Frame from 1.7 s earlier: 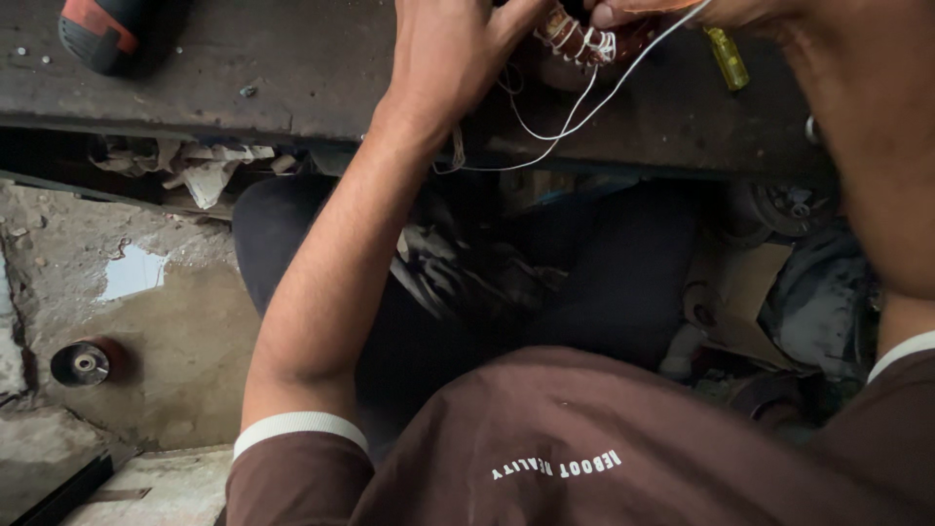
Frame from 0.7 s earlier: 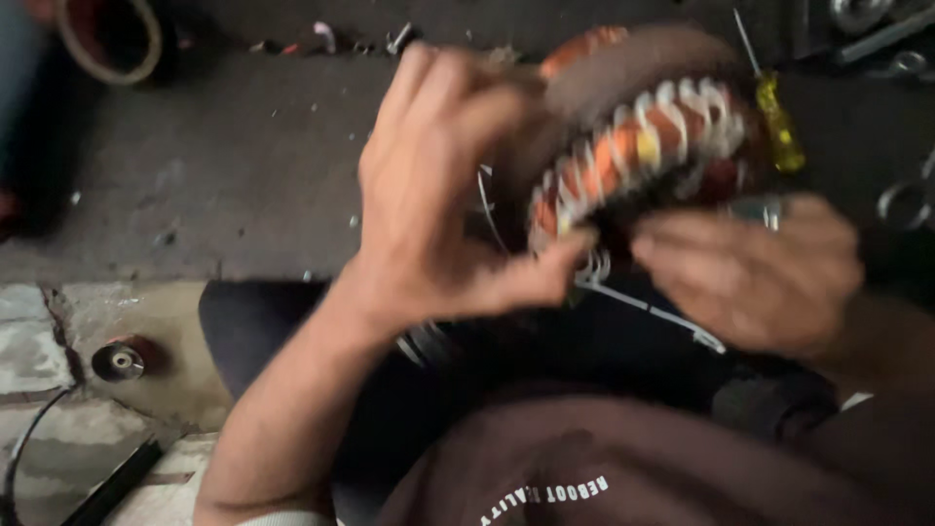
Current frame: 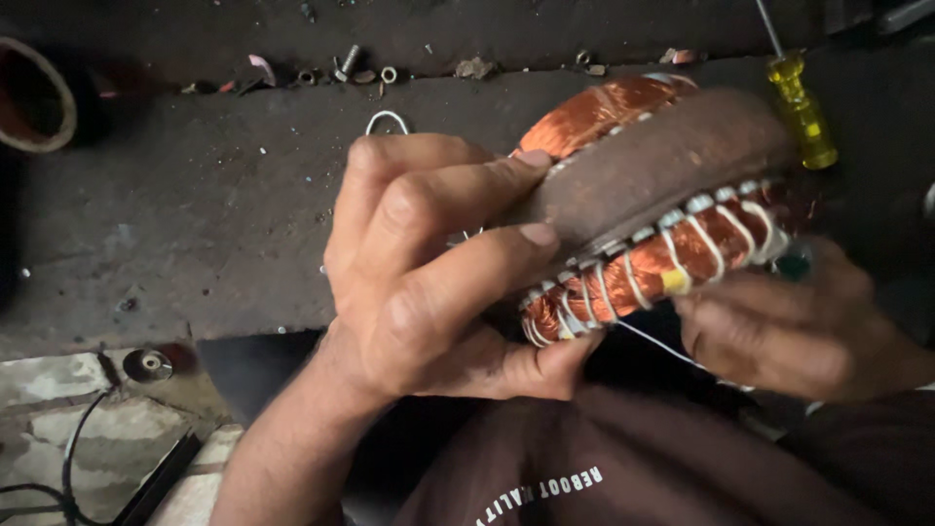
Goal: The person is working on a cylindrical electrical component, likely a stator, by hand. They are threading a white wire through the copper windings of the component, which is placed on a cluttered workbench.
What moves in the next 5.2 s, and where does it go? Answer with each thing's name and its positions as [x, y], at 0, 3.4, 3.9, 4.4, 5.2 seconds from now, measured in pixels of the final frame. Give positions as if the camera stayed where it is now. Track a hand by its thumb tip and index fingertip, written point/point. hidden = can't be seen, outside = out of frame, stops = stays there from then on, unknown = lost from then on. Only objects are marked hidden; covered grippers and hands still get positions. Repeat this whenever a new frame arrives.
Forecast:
copper-wound motor stator: [650, 202] hidden outside outside outside
white lacing thread with copper wire needle: [665, 348] [529, 188] [517, 193] [486, 208] [537, 302]
right hand: [665, 321]/[684, 300] [613, 94]/[652, 78] [612, 125]/[632, 130] [726, 197]/[743, 199] [932, 215]/outside

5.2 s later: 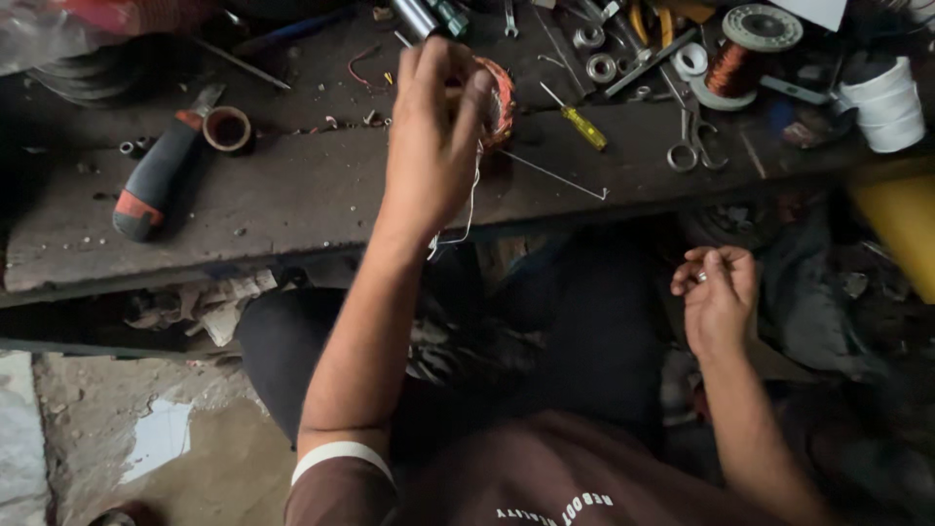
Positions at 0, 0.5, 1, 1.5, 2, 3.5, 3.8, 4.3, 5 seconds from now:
copper-wound motor stator: [485, 105] [453, 108] [453, 108] [453, 108] [453, 108] [453, 108] [453, 108] [453, 108] [442, 104]
white lacing thread with copper wire needle: [470, 212] [436, 204] [412, 272] [621, 260] [589, 249] hidden [494, 199] [518, 225] [497, 228]
left hand: [482, 76]/[471, 70] [338, 223]/[330, 141] outside/[80, 480] [211, 36]/[211, 29] [399, 42]/[384, 39] unknown
right hand: [714, 254]/[716, 254] [747, 267]/[751, 266] [743, 326]/[747, 327] [483, 215]/[501, 185] [484, 198]/[499, 157] [627, 259]/[645, 250] [515, 272]/[507, 250] [566, 292]/[572, 316] [544, 245]/[561, 265]

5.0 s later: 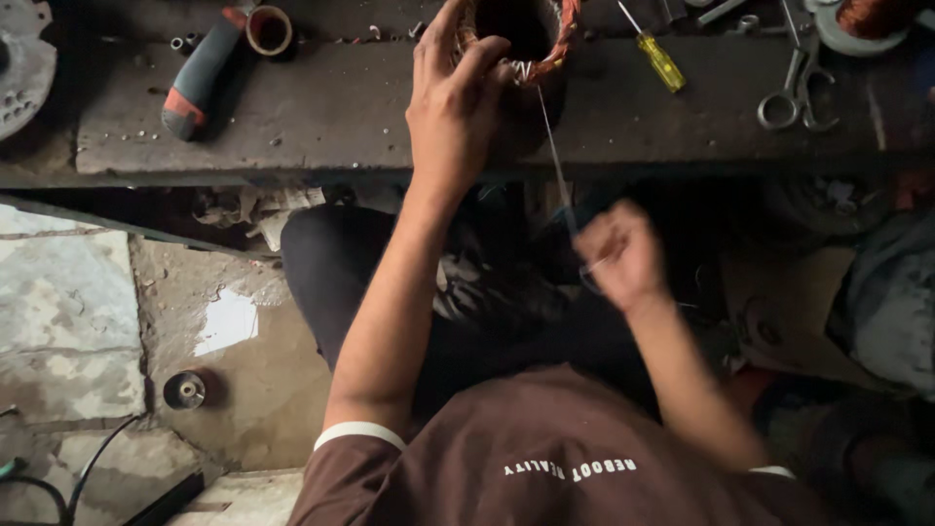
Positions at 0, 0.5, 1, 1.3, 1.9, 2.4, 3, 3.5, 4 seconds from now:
copper-wound motor stator: [519, 38] [518, 35] [525, 86] [511, 97] stops
white lacing thread with copper wire needle: [562, 190] [556, 200] [570, 245] [560, 245] [557, 227] [542, 305] [491, 247] [514, 253] [471, 219]
left hand: [507, 75]/[500, 47] [528, 104]/[498, 55] [520, 167]/[488, 92] [597, 325]/[554, 269] [527, 254]/[540, 265] [445, 247]/[405, 221] [243, 216]/[279, 240] [540, 286]/[526, 250] [423, 216]/[425, 240]
right hand: [614, 216]/[629, 241] [608, 226]/[623, 248] [646, 291]/[648, 309] [633, 313]/[612, 295] [641, 338]/[617, 269] [689, 287]/[672, 295] [722, 290]/[717, 283] [606, 287]/[605, 282] [687, 266]/[670, 269]

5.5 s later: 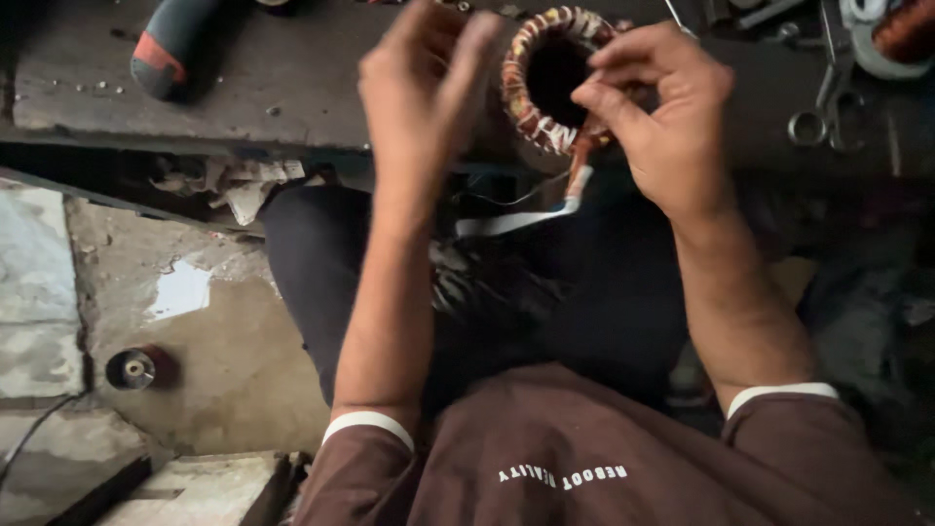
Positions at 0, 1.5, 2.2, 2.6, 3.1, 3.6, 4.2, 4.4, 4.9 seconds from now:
copper-wound motor stator: [562, 80] [598, 136] [598, 116] [594, 115] [586, 111] [578, 108] [572, 96] [569, 92] [566, 84]
white lacing thread with copper wire needle: [519, 219] [598, 290] [597, 284] [567, 293] [571, 291] [558, 292] [550, 291] [550, 284] [536, 284]
left hand: [497, 2]/[472, 7] [576, 125]/[551, 72] [583, 138]/[540, 56] [569, 149]/[527, 68] [565, 150]/[521, 70] [559, 145]/[515, 68] [554, 131]/[512, 51] [552, 129]/[512, 45] [546, 109]/[503, 35]
right hand: [579, 86]/[602, 74] [634, 177]/[671, 171] [628, 187]/[664, 182] [611, 194]/[620, 185] [592, 186]/[593, 177] [590, 180]/[590, 177] [566, 170]/[567, 167] [561, 160]/[573, 152] [554, 151]/[564, 141]

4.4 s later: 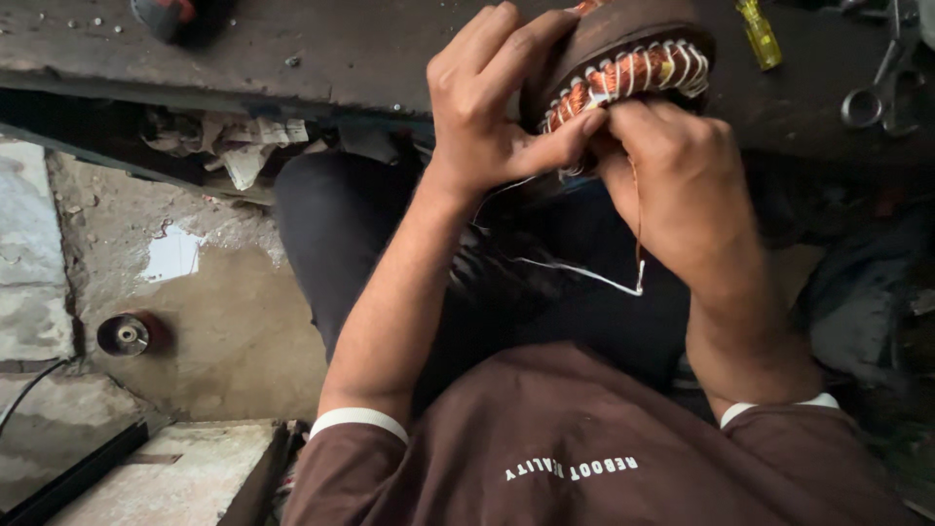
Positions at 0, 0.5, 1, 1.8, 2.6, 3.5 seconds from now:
copper-wound motor stator: [619, 67] [616, 59] [616, 61] [617, 51] [604, 52] [595, 38]
white lacing thread with copper wire needle: [581, 272] [566, 272] [563, 281] [555, 254] [530, 227] [552, 152]
left hand: [602, 108]/[566, 12] [597, 85]/outside [598, 83]/outside [588, 59]/outside [581, 49]/outside outside/[520, 5]
right hand: [600, 141]/[615, 134] [593, 132]/[605, 121] [600, 151]/[600, 128] [608, 111]/[606, 95] [584, 106]/[597, 98] [594, 133]/[609, 148]

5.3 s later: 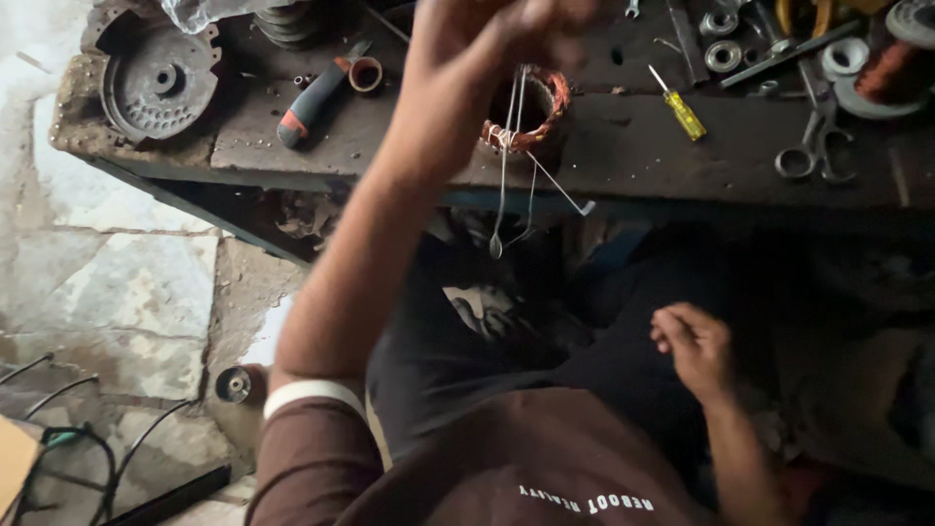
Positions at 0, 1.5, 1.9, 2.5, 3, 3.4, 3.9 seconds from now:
white lacing thread with copper wire needle: [508, 168] [603, 196] [669, 242] [718, 262] [709, 271] [696, 266] [639, 245]
right hand: [663, 317]/[654, 324] [662, 260]/[665, 287] [855, 367]/[846, 387] [837, 365]/[838, 387] [831, 376]/[828, 400] [815, 375]/[818, 395] [691, 265]/[708, 250]

